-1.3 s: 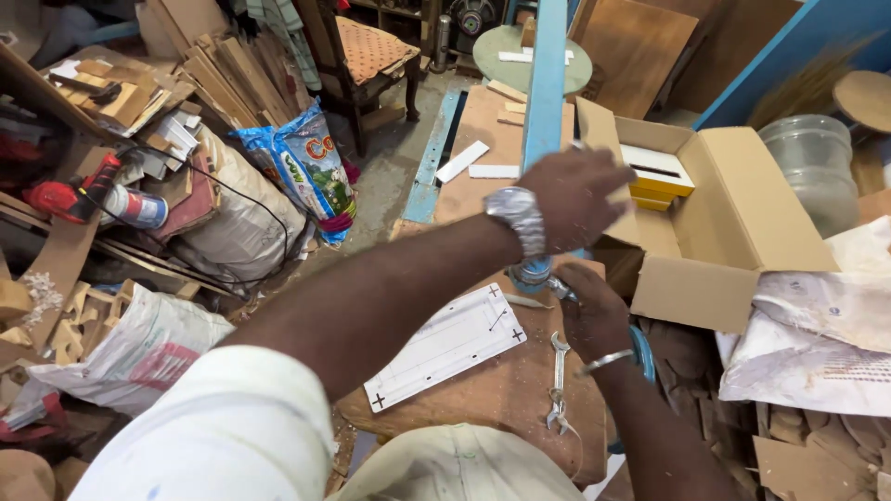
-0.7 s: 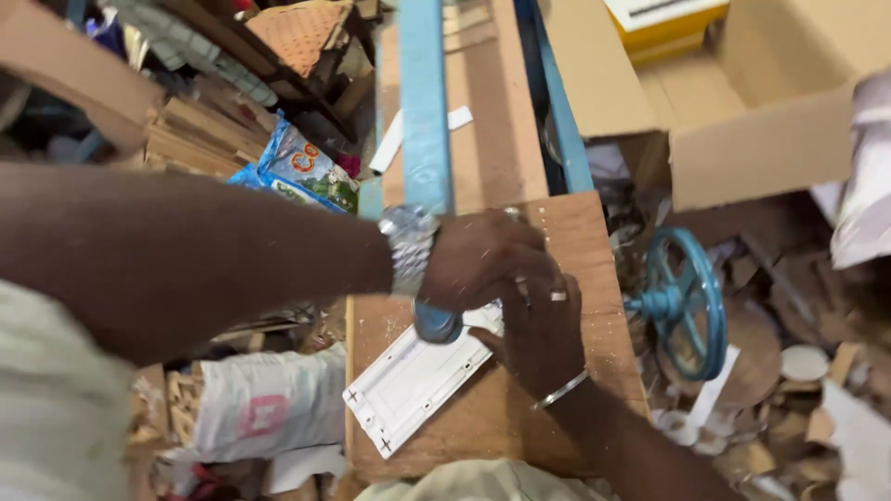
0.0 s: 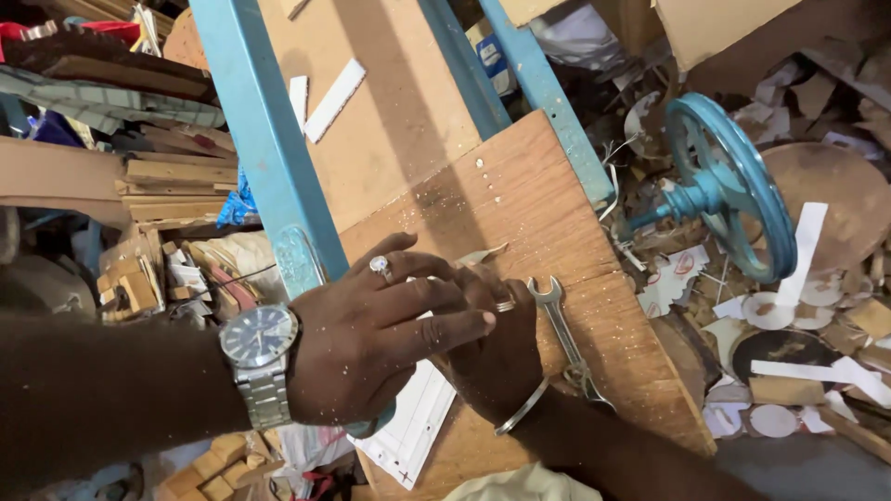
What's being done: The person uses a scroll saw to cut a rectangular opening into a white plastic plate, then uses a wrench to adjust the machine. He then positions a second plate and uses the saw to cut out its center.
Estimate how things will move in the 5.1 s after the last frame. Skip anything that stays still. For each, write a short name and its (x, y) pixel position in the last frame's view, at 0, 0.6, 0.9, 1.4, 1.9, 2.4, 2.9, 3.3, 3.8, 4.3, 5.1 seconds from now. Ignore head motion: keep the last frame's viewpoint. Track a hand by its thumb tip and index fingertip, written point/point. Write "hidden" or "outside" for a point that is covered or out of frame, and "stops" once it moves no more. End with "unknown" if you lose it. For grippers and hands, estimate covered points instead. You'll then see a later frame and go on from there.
steel open-ended wrench: (568, 342) (568, 342) (568, 342) (568, 342) (584, 365) (691, 319) (627, 257) (584, 325) (563, 311) (553, 303) (767, 191)
left hand: (418, 348)/(487, 324) (433, 364)/(497, 337) (445, 388)/(516, 361) (430, 430)/(505, 398) (418, 383)/(439, 349) (412, 340)/(409, 327) (407, 339)/(411, 318) (396, 333)/(407, 303) (400, 326)/(405, 294) (396, 328)/(396, 297) (316, 277)/(317, 261)
right hand: (419, 331)/(436, 289) (433, 331)/(440, 296) (445, 357)/(453, 324) (455, 423)/(459, 390) (498, 412)/(520, 372) (683, 406)/(704, 389) (605, 390)/(627, 342) (510, 402)/(528, 374) (450, 361)/(462, 340) (424, 326)/(432, 311) (732, 133)/(720, 121)

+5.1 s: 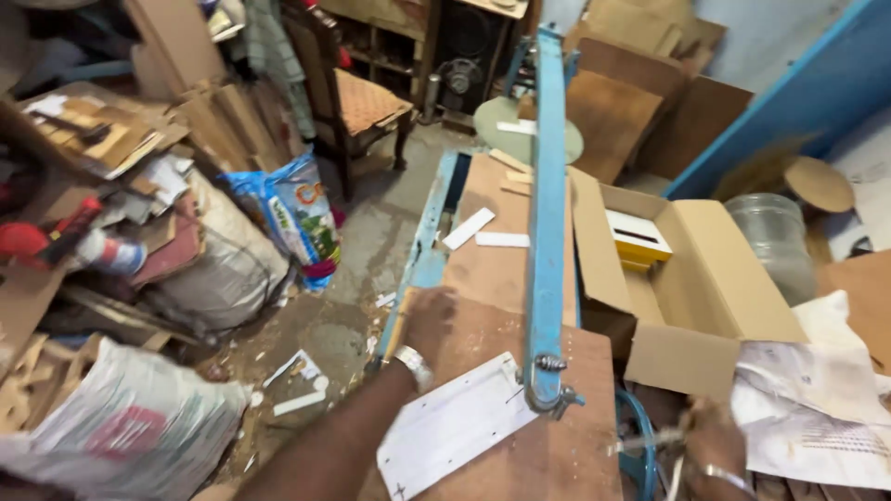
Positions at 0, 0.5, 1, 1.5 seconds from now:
left hand: (460, 301)/(464, 294) (432, 335)/(450, 344) (488, 338)/(518, 344) (378, 343)/(383, 330)

